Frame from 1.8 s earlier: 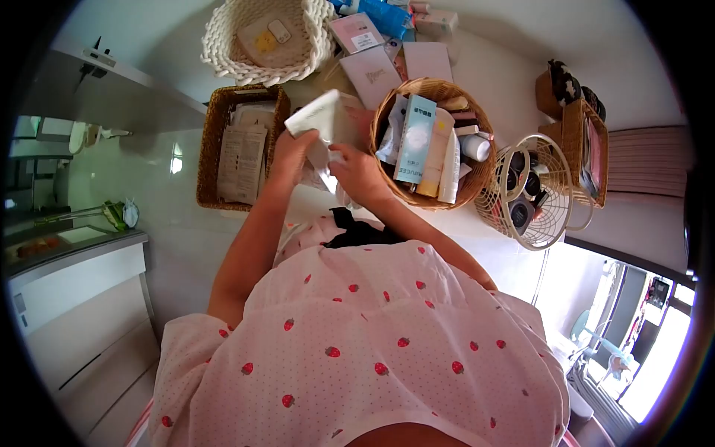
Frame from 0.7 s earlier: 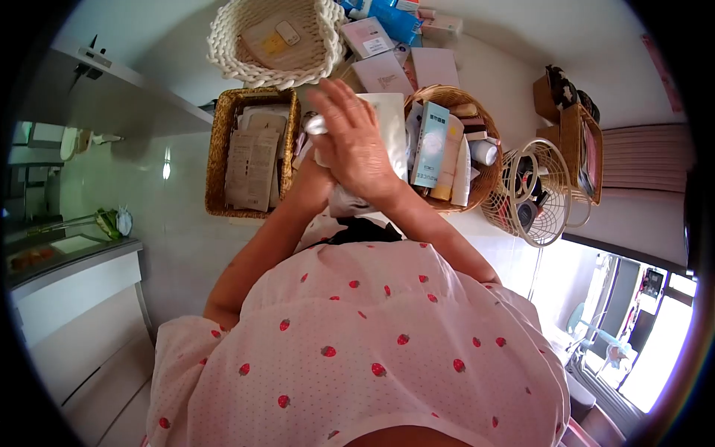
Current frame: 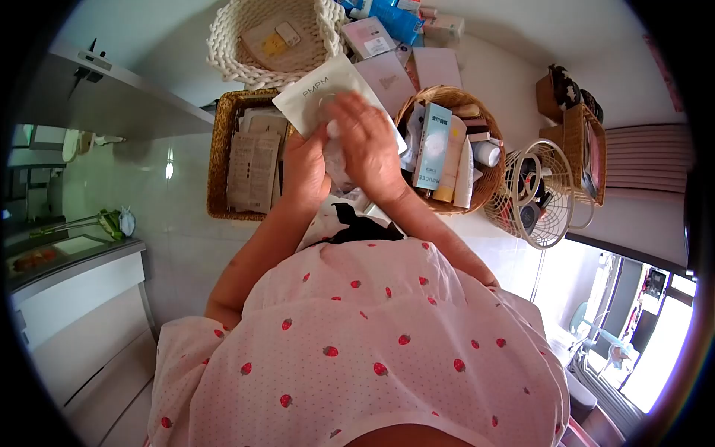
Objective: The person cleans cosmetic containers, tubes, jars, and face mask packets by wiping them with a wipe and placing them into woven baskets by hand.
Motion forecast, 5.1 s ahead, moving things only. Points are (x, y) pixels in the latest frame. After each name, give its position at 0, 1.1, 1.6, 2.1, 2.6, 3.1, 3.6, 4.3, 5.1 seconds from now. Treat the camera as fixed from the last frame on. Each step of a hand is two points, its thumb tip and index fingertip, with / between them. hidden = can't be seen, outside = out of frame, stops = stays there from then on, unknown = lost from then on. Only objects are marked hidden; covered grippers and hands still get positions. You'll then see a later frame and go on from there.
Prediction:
cream PMPM face mask packet: (335, 121) (347, 132) (322, 131) (246, 165) (254, 166) stops
pink face mask packet: (364, 144) (364, 144) (364, 144) (364, 144) (364, 144) (364, 152) (349, 172) (357, 165) (334, 131)
crumpled white wipe: (334, 130) (390, 100) (356, 116) (274, 167) (328, 168) (364, 176) (335, 122) (348, 88) (356, 106)
left hand: (324, 124)/(329, 111) (327, 128)/(336, 122) (278, 137)/(284, 133) (220, 170)/(218, 158) (313, 146)/(312, 134) (353, 152)/(347, 151) (340, 155)/(347, 143) (349, 141)/(357, 122) (317, 117)/(323, 107)
right hand: (349, 133)/(341, 105) (387, 101)/(389, 95) (339, 126)/(339, 125) (270, 176)/(277, 172) (326, 177)/(332, 167) (365, 187)/(370, 171) (344, 129)/(341, 102) (347, 109)/(346, 88) (362, 117)/(361, 96)

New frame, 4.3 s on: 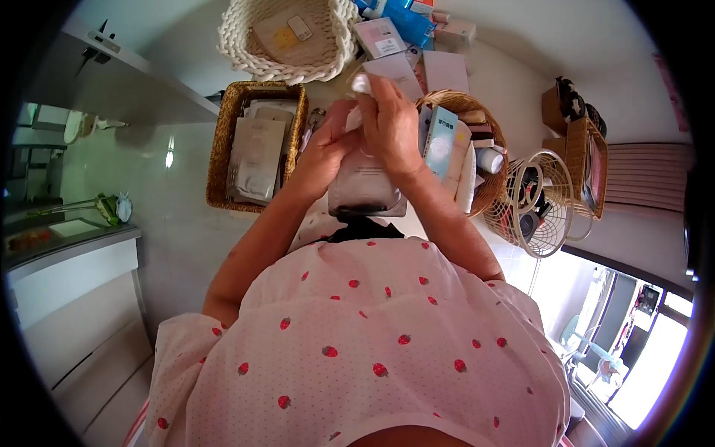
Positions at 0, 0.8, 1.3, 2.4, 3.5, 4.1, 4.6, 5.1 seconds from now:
pink face mask packet: (363, 162) (342, 127) (344, 114) (242, 164) (255, 160) stops
cream PMPM face mask packet: hidden hidden hidden (339, 140) (364, 140) (367, 143) (364, 163) (369, 167)
crumpled white wipe: (360, 85) (366, 103) (399, 110) (280, 162) (357, 176) (325, 154) (377, 100) (383, 104)
left hand: (357, 137)/(365, 119) (326, 112)/(332, 102) (331, 118)/(342, 112) (222, 156)/(218, 146) (350, 143)/(341, 109) (341, 144)/(349, 131) (352, 146)/(358, 130) (349, 152)/(354, 129)
right hand: (357, 106)/(358, 84) (371, 115)/(371, 94) (385, 118)/(390, 114) (277, 168)/(287, 170) (356, 183)/(361, 180) (329, 158)/(327, 118) (378, 107)/(382, 110) (387, 91)/(388, 84)

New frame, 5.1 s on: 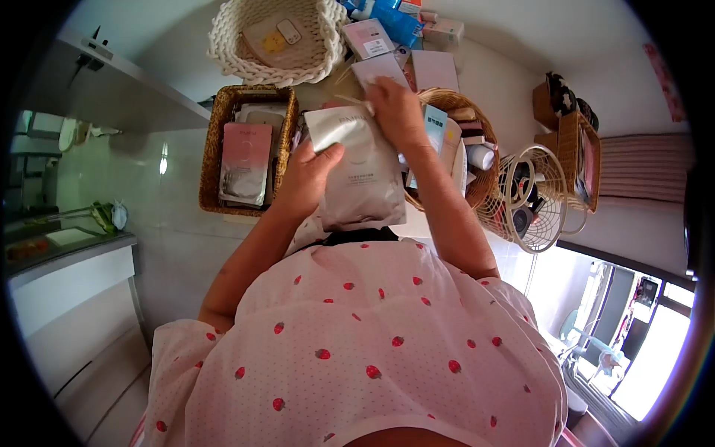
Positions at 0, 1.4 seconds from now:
cream PMPM face mask packet: (357, 165) (327, 103)
crumpled white wipe: (371, 104) (399, 94)
left hand: (338, 152)/(342, 130) (317, 120)/(334, 112)
right hand: (374, 91)/(375, 84) (387, 103)/(387, 104)

